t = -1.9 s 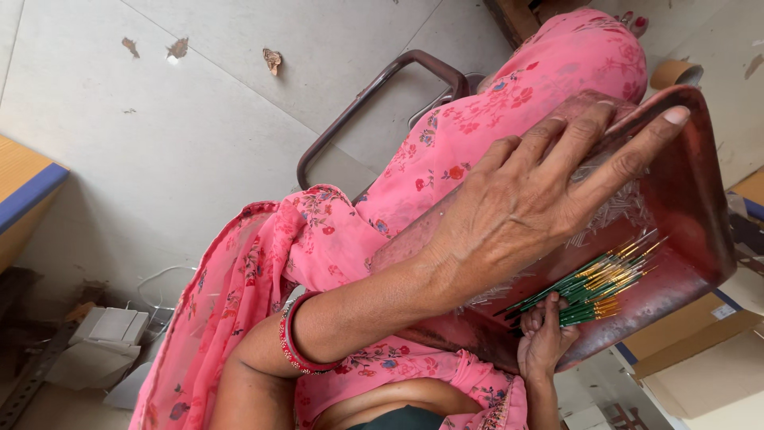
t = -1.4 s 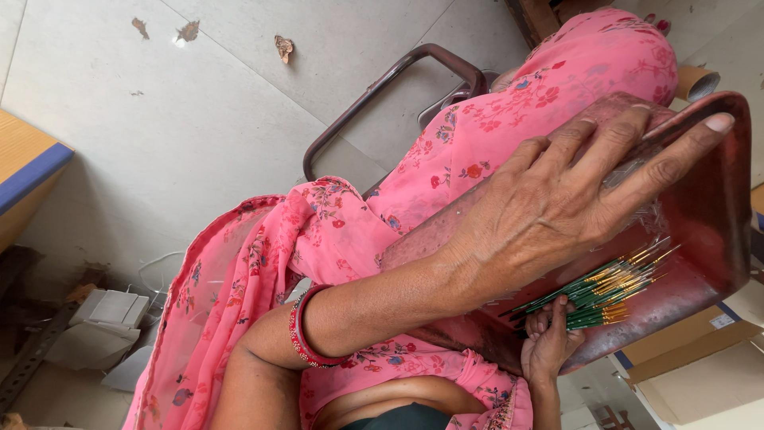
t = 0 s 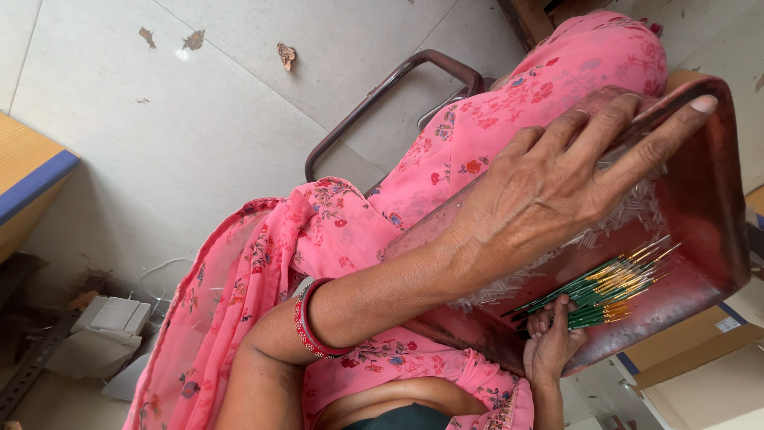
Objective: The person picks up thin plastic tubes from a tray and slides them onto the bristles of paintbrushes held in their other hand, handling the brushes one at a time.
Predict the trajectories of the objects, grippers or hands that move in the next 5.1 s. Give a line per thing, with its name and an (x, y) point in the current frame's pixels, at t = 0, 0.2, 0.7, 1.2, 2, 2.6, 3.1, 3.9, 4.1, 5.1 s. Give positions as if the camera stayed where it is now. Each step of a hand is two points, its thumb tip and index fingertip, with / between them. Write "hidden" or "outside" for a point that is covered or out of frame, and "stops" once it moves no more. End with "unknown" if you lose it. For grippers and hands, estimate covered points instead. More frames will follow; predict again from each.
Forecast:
red plastic tray: (585, 236) (583, 242) (614, 275) (569, 297) stops
bunch of green paintbrushes: (587, 315) (580, 325) (572, 322) (574, 335) (565, 331) (557, 303) (542, 287) (522, 265) (532, 266) (570, 313)
left hand: (592, 175)/(671, 117) (590, 149)/(691, 100) (574, 110)/(716, 61) (617, 280)/(653, 248) (651, 353)/(683, 315) (618, 241)/(618, 234) (594, 189)/(603, 186) (584, 211)/(580, 204) (570, 206)/(614, 200) (578, 261)/(583, 251)
right hand: (565, 297)/(556, 307) (557, 304)/(550, 313) (553, 308)/(545, 316) (577, 317)/(553, 326) (567, 316)/(546, 321) (548, 282)/(532, 289) unknown

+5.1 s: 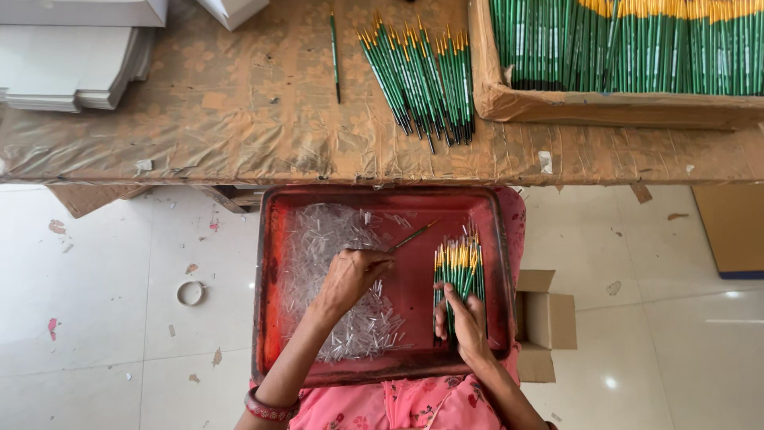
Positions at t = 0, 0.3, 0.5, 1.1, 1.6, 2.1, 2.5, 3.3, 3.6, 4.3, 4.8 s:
bunch of green paintbrushes: (461, 282) (470, 286) (472, 300) (475, 318) (473, 310) (474, 309) (471, 311) (468, 322) (463, 324) (442, 300) (476, 293)
single green paintbrush: (408, 239) (408, 239) (408, 239) (408, 239) (408, 239) (408, 239) (408, 239) (408, 239) (408, 239) (411, 267) hidden
single green paintbrush: hidden hidden hidden (445, 303) (433, 312) (433, 312) hidden hidden hidden hidden hidden
single green paintbrush: hidden hidden hidden hidden hidden (446, 298) (446, 295) (437, 309) (434, 310) hidden hidden
left hand: (389, 265)/(390, 258) (405, 267)/(415, 254) (413, 259)/(424, 252) (428, 255)/(439, 250) (414, 268)/(415, 250) (434, 259)/(444, 253) (437, 266)/(441, 260) (419, 261)/(431, 258) (425, 283)/(423, 278) (406, 283)/(406, 271) (425, 315)/(414, 304)
right hand: (448, 289)/(434, 295) (457, 284)/(440, 283) (448, 300)/(440, 301) (448, 315)/(446, 312) (456, 305)/(449, 294) (451, 313)/(442, 313) (451, 309)/(442, 305) (439, 322)/(436, 318) (439, 322)/(433, 322) (433, 307)/(431, 298) (464, 288)/(456, 284)

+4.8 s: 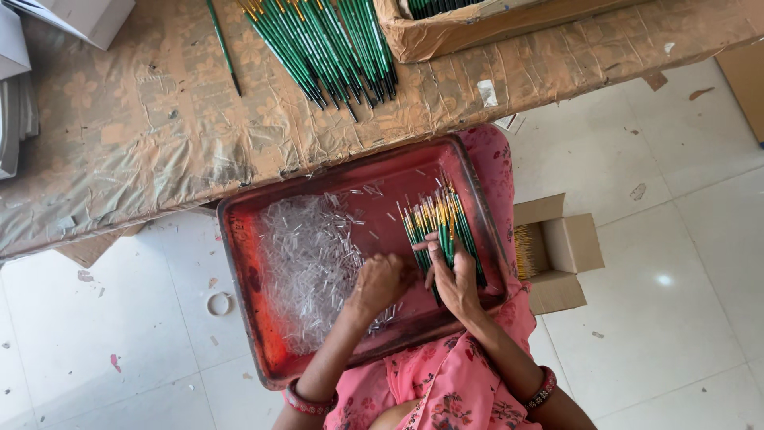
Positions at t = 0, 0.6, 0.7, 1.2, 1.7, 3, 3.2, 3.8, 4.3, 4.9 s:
bunch of green paintbrushes: (446, 245) (446, 245) (445, 246) (449, 247) (444, 245) (408, 252) (409, 253) (423, 255) (443, 244) (442, 243)
left hand: (411, 274)/(398, 266) (357, 202)/(360, 202) (357, 211)/(355, 210) (389, 250)/(391, 244) (407, 261)/(406, 252) (348, 188)/(349, 189) (350, 192)/(348, 188) (344, 188)/(343, 188) (347, 193)/(349, 189) (341, 208)/(342, 204)
right hand: (432, 244)/(425, 240) (433, 243)/(427, 239) (432, 244)/(426, 239) (433, 243)/(427, 240) (430, 244)/(424, 242) (395, 268)/(395, 265) (396, 267)/(396, 267) (416, 249)/(405, 251) (439, 236)/(421, 237) (428, 243)/(419, 246)

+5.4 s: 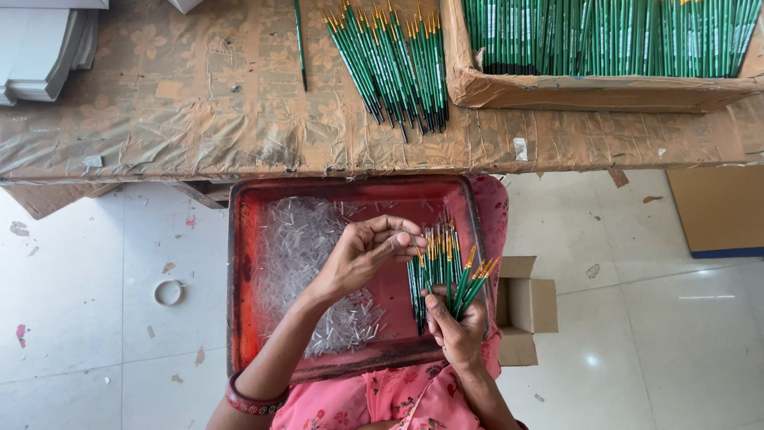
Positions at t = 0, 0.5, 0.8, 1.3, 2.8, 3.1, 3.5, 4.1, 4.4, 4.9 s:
bunch of green paintbrushes: (457, 293) (437, 297) (449, 285) (450, 303) (428, 298) (438, 293) (440, 312) (423, 292) (432, 294) (440, 311)
single green paintbrush: (427, 282) (413, 282) (406, 290) hidden hidden hidden hidden hidden hidden hidden
single green paintbrush: hidden hidden hidden (420, 289) (396, 301) (396, 301) hidden hidden hidden hidden
single green paintbrush: hidden hidden hidden hidden hidden hidden (419, 300) (393, 303) hidden hidden
left hand: (402, 236)/(416, 231) (404, 250)/(404, 243) (393, 262)/(392, 255) (394, 247)/(407, 242) (393, 268)/(389, 253) (392, 265)/(393, 258) (391, 252)/(405, 244) (398, 266)/(394, 253) (400, 268)/(401, 263) (412, 279)/(413, 279)
right hand: (433, 297)/(427, 295) (423, 294)/(418, 286) (433, 284)/(422, 276) (420, 302)/(410, 299) (412, 296)/(414, 284) (433, 296)/(414, 287) (417, 311)/(406, 309) (414, 295)/(417, 281) (426, 300)/(416, 295) (421, 308)/(409, 316)

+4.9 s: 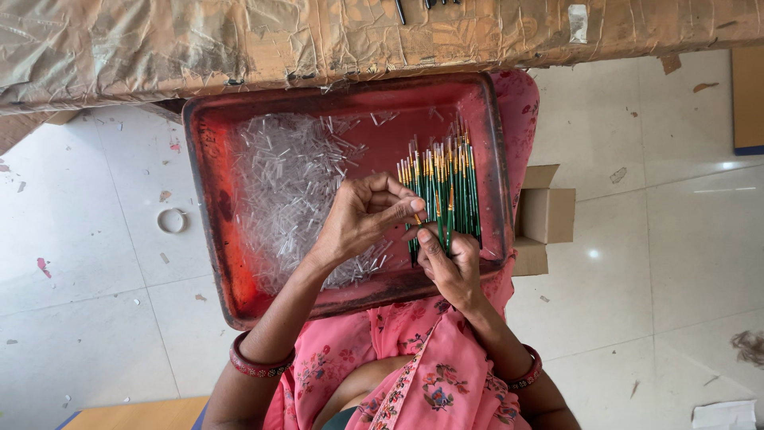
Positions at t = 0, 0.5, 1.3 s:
bunch of green paintbrushes: (445, 235) (462, 208) (465, 198)
left hand: (413, 201)/(415, 200) (415, 185)/(418, 178) (351, 161)/(360, 150)
right hand: (423, 232)/(409, 241) (447, 202)/(431, 198) (451, 196)/(437, 193)

